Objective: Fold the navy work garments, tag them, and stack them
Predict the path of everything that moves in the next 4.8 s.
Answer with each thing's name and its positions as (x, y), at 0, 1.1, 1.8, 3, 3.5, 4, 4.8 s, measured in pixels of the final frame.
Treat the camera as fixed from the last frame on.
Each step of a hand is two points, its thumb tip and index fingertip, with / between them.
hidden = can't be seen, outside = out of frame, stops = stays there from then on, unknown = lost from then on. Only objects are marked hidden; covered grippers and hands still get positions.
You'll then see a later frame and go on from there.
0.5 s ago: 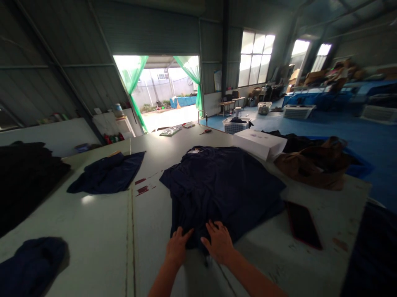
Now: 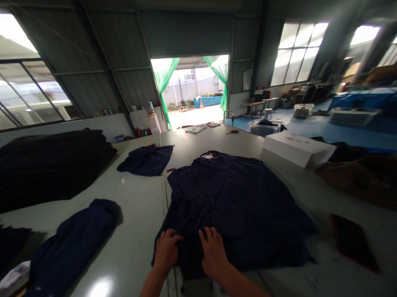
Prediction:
navy jacket with hang tag: (230, 210) (130, 274) (152, 262) (185, 252) (154, 268) (148, 272) (147, 244)
spread pile of navy jackets: (239, 213) (244, 197) stops
left hand: (174, 247)/(184, 239) outside (116, 292)/(115, 264) outside/(139, 264) outside/(86, 294) (129, 268)/(136, 259) (72, 296)/(87, 295)
right hand: (204, 261)/(201, 232) (135, 272)/(140, 243) (160, 276)/(147, 259) (210, 289)/(197, 234) (178, 268)/(173, 225) (151, 253)/(143, 248) (174, 270)/(159, 271)

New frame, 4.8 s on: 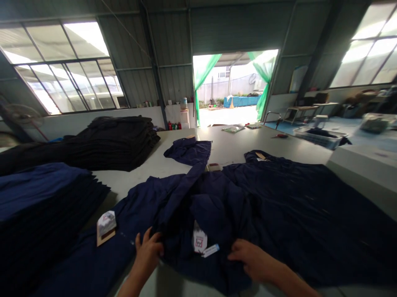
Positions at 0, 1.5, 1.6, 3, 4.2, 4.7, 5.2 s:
navy jacket with hang tag: (208, 227) (214, 254) (223, 255) (197, 239) (207, 240) (214, 239) (222, 247)
left hand: (153, 250)/(162, 253) outside/(186, 271) unknown
right hand: (247, 261)/(228, 257) (266, 260)/(259, 251) (294, 269)/(291, 268) (206, 255)/(201, 250) (230, 228)/(225, 212) (248, 245)/(241, 230) (256, 222)/(247, 220)

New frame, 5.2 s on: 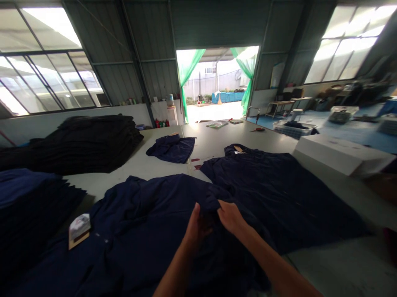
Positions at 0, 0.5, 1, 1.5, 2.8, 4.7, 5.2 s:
navy jacket with hang tag: (189, 235) (175, 239) (176, 238) (173, 234) (176, 215) (179, 234) (178, 229)
left hand: (202, 209)/(204, 206) (133, 247)/(140, 229) (157, 270)/(157, 242) (142, 241)/(144, 232) (156, 213)/(157, 200) (156, 287)/(158, 282) (148, 257)/(152, 243)
right hand: (219, 209)/(214, 209) (197, 233)/(197, 218) (196, 248)/(195, 230) (192, 220)/(192, 213) (195, 201)/(195, 189) (213, 276)/(201, 280) (204, 246)/(197, 232)

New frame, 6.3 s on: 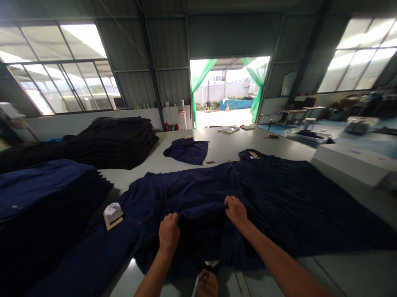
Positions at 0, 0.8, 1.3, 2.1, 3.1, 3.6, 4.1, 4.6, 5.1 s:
left hand: (174, 223)/(177, 219) (166, 229)/(170, 228) (170, 242)/(173, 237) (188, 254)/(195, 222) (178, 283)/(190, 247) (174, 277)/(191, 240) (199, 270)/(207, 260) (202, 280)/(203, 263) (189, 272)/(197, 260)
right hand: (230, 207)/(225, 202) (241, 220)/(234, 209) (244, 227)/(235, 216) (211, 236)/(206, 215) (245, 276)/(219, 237) (240, 263)/(217, 236) (217, 260)/(213, 258) (222, 269)/(216, 273) (220, 277)/(214, 273)

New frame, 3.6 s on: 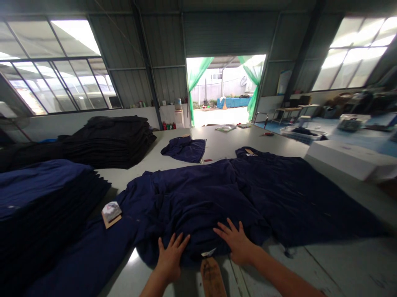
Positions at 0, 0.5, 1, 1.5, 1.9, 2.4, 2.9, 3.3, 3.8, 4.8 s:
navy jacket with hang tag: (200, 214) (198, 214) (198, 216) (201, 214) (200, 216) (198, 228) (198, 227) (195, 213) (195, 215) (187, 249)
left hand: (173, 271)/(189, 236) (197, 263)/(204, 254) (200, 272)/(201, 256) (187, 265)/(195, 255) (164, 259)/(178, 240) unknown
right hand: (236, 255)/(215, 231) (214, 253)/(210, 252) (219, 261)/(213, 265) (216, 269)/(211, 266) (238, 241)/(222, 226) (256, 228)/(238, 230) (216, 186)/(209, 186) (204, 182)/(200, 181) (199, 194)/(197, 187) (200, 219)/(194, 213)

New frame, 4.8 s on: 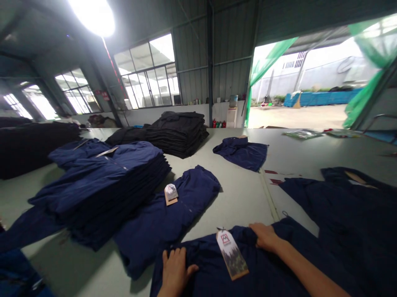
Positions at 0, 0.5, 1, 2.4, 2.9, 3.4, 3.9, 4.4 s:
navy jacket with hang tag: (239, 268) (222, 243) (175, 210) (185, 202) (185, 199) (188, 201) (181, 203) (183, 201)
left hand: (193, 264)/(186, 252) (171, 248)/(166, 233) (136, 235)/(134, 237) (164, 199)/(164, 191) (159, 200)/(166, 194) (160, 197)/(163, 191) (181, 218)/(183, 206) (167, 212)/(168, 202)
right hand: (258, 241)/(249, 230) (237, 206)/(226, 200) (211, 173)/(202, 168) (171, 187)/(168, 186) (172, 188)/(170, 188) (194, 182)/(197, 179) (187, 201)/(189, 193) (207, 196)/(210, 186)

